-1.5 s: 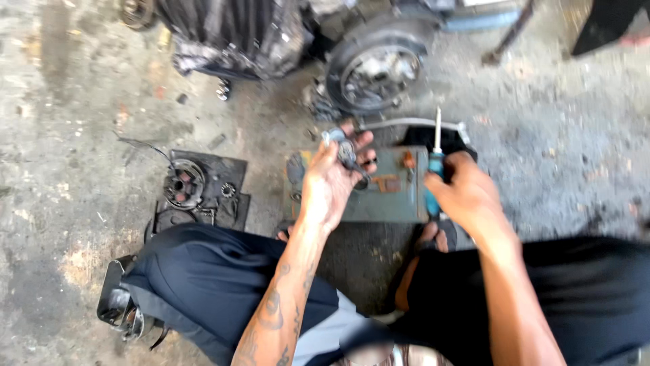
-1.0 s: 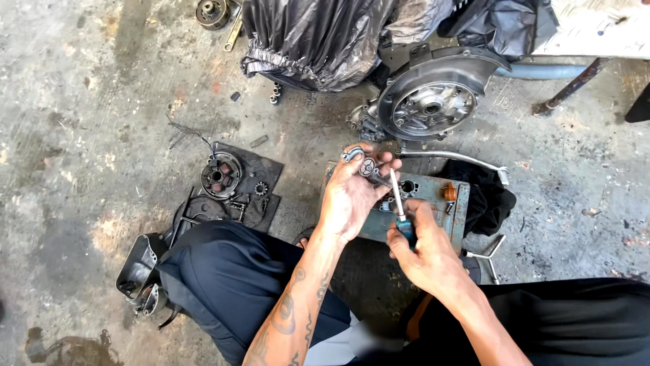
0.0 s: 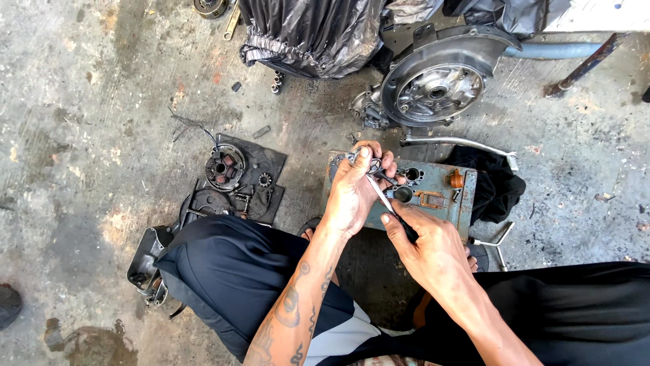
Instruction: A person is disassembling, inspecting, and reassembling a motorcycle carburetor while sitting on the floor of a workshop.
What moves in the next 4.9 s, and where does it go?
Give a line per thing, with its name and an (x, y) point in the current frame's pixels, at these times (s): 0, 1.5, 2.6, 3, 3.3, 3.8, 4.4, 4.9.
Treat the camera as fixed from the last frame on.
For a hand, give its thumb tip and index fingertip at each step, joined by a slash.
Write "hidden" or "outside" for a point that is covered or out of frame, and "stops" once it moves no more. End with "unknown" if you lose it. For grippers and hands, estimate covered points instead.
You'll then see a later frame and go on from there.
screwdriver with blue and black handle: (396, 217) (384, 215) (387, 213) (399, 230) (388, 214) (388, 213) (391, 217) (395, 231)
left hand: (366, 148)/(378, 155) (357, 150)/(371, 147) (357, 149)/(375, 146) (371, 157)/(382, 158) (364, 151)/(377, 148) (363, 154)/(373, 145) (373, 164)/(382, 151) (383, 165)/(385, 150)
right hand: (391, 217)/(389, 202) (379, 217)/(381, 196) (379, 213)/(382, 195) (389, 219)/(379, 209) (383, 211)/(382, 196) (379, 211)/(383, 180) (389, 211)/(389, 175) (389, 208)/(388, 174)

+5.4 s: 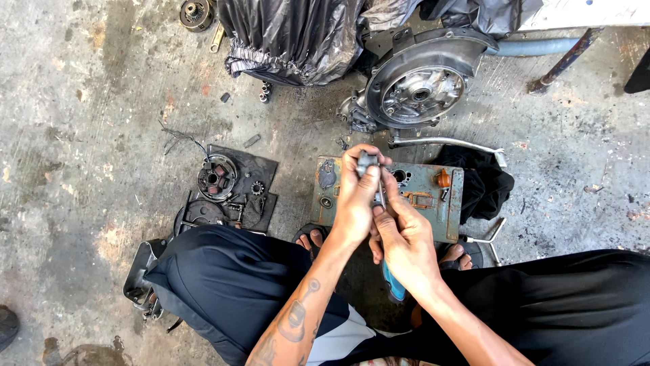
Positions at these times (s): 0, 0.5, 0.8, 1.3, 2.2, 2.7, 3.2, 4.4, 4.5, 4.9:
gray metal carburetor top cover: (368, 163) (371, 166) (376, 166) (366, 162) (368, 165) (368, 165) (372, 165) (366, 167) (369, 166) (352, 169)
screwdriver with blue and black handle: (387, 234) (392, 233) (397, 234) (401, 227) (396, 227) (396, 226) (396, 228) (392, 233) (393, 227) (425, 212)
left hand: (372, 167)/(373, 153) (374, 174)/(378, 153) (389, 176)/(384, 152) (368, 169)/(376, 146) (363, 170)/(377, 152) (362, 172)/(376, 152) (373, 172)/(378, 152) (371, 163)/(383, 156) (371, 163)/(383, 156) (343, 155)/(353, 157)
right hand: (379, 210)/(380, 175) (381, 208)/(375, 177) (390, 206)/(391, 169) (387, 208)/(387, 168) (385, 209)/(372, 196) (386, 209)/(377, 191) (392, 206)/(390, 174) (381, 209)/(383, 180) (383, 206)/(385, 180) (410, 179)/(392, 194)

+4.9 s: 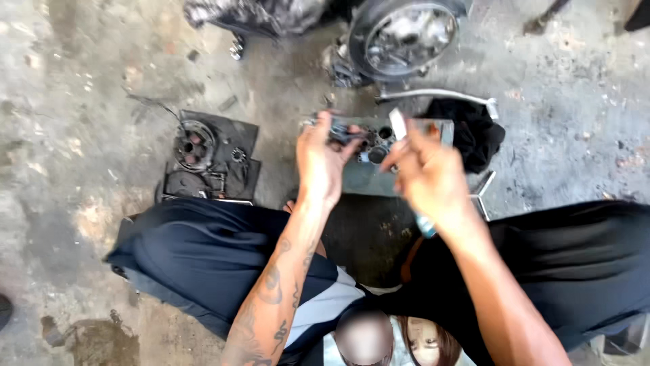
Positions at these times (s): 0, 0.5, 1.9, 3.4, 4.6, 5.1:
gray metal carburetor top cover: (333, 130) (332, 132) (325, 131) (261, 169) stops
screwdriver with blue and black handle: (411, 173) (434, 174) (441, 158) stops
small round metal cap: hidden hidden hidden (316, 168) (330, 134) (329, 133)
left hand: (322, 115)/(334, 116) (323, 119)/(331, 118) (321, 119)/(324, 117) (264, 157)/(265, 152) (270, 160)/(268, 153) (274, 160)/(272, 153)
right hand: (396, 137)/(376, 155) (427, 148)/(423, 147) (410, 172)/(415, 159) (327, 148)/(325, 145) (335, 131)/(336, 121) (339, 139)/(331, 124)

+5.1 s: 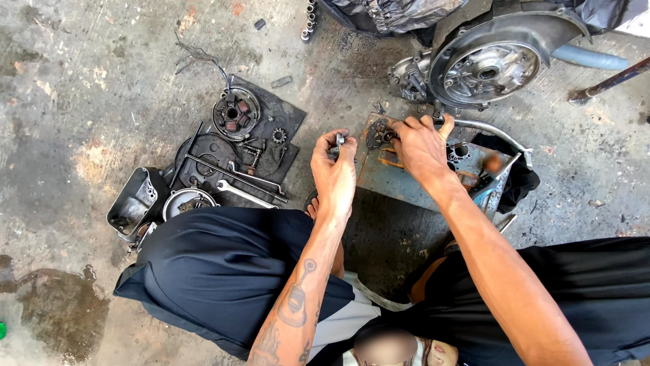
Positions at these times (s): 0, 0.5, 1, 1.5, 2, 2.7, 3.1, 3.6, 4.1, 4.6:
gray metal carburetor top cover: (337, 146) (339, 147) (341, 148) (363, 153) (367, 160) (372, 163) (373, 164) (371, 163) (367, 166) (359, 156)
small round metal cap: (389, 134) (389, 137) (390, 138) (384, 140) (380, 145) (387, 144) (387, 147) (387, 147) (391, 136) (379, 141)
left hand: (353, 143)/(349, 135) (354, 142)/(349, 135) (357, 142)/(352, 136) (382, 144)/(376, 136) (376, 145)/(379, 136) (379, 144)/(389, 143) (382, 147)/(390, 142) (383, 147)/(389, 138) (372, 138)/(381, 151) (343, 132)/(372, 132)
right hand: (396, 143)/(392, 126) (393, 143)/(393, 127) (394, 150)/(394, 133) (391, 149)/(395, 135) (384, 159)/(391, 143) (395, 146)/(398, 131) (389, 156)/(394, 145) (388, 153)/(387, 158) (392, 144)/(398, 130) (389, 136)/(393, 123)

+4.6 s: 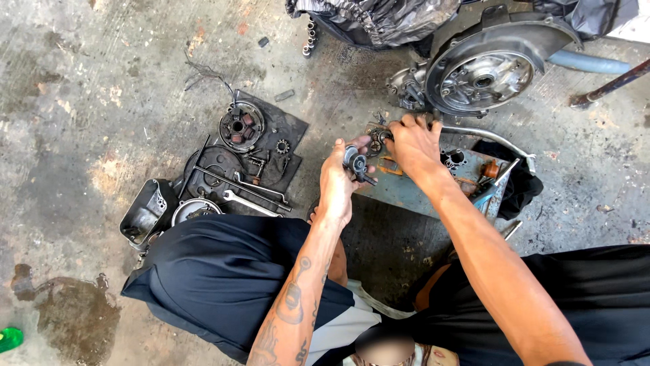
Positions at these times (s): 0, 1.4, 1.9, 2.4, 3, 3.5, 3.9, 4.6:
gray metal carburetor top cover: (356, 164) (582, 70) (598, 101) (575, 90) (558, 85) (556, 84) (555, 84) (556, 97)
left hand: (340, 141)/(368, 140) (569, 91)/(587, 58) (634, 112)/outside (609, 97)/(619, 71) (568, 97)/(578, 65) (566, 95)/(576, 64) (565, 94)/(576, 61) (546, 96)/(537, 69)
right hand: (388, 144)/(392, 131) (606, 111)/(575, 136) (617, 138)/(597, 147) (581, 133)/(565, 149) (563, 127)/(551, 152) (548, 129)/(543, 154) (546, 129)/(540, 154) (608, 101)/(574, 145)

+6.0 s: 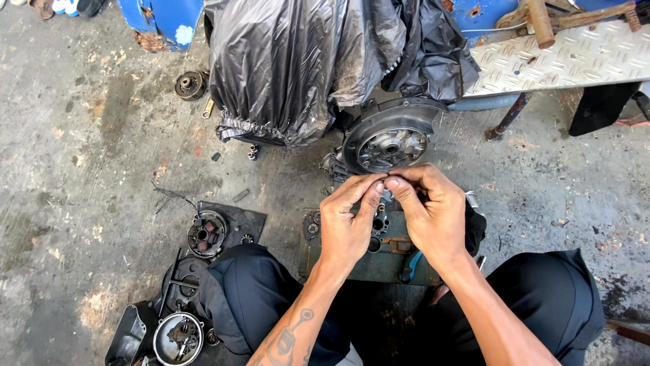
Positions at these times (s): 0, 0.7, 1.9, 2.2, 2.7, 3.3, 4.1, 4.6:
gray metal carburetor top cover: (384, 193) (372, 181) (367, 174) (356, 174) (364, 171) (358, 178) (333, 197) (260, 240)
left hand: (380, 184)/(388, 173) (360, 174)/(366, 162) (355, 175)/(360, 158) (346, 171)/(348, 157) (355, 171)/(352, 157) (329, 160)/(352, 157) (322, 177)/(337, 186) (241, 224)/(248, 226)
right hand: (393, 176)/(392, 172) (408, 172)/(385, 161) (393, 191)/(380, 169) (373, 203)/(366, 176) (375, 192)/(369, 185) (373, 199)/(381, 180) (393, 197)/(398, 186) (416, 244)/(420, 242)

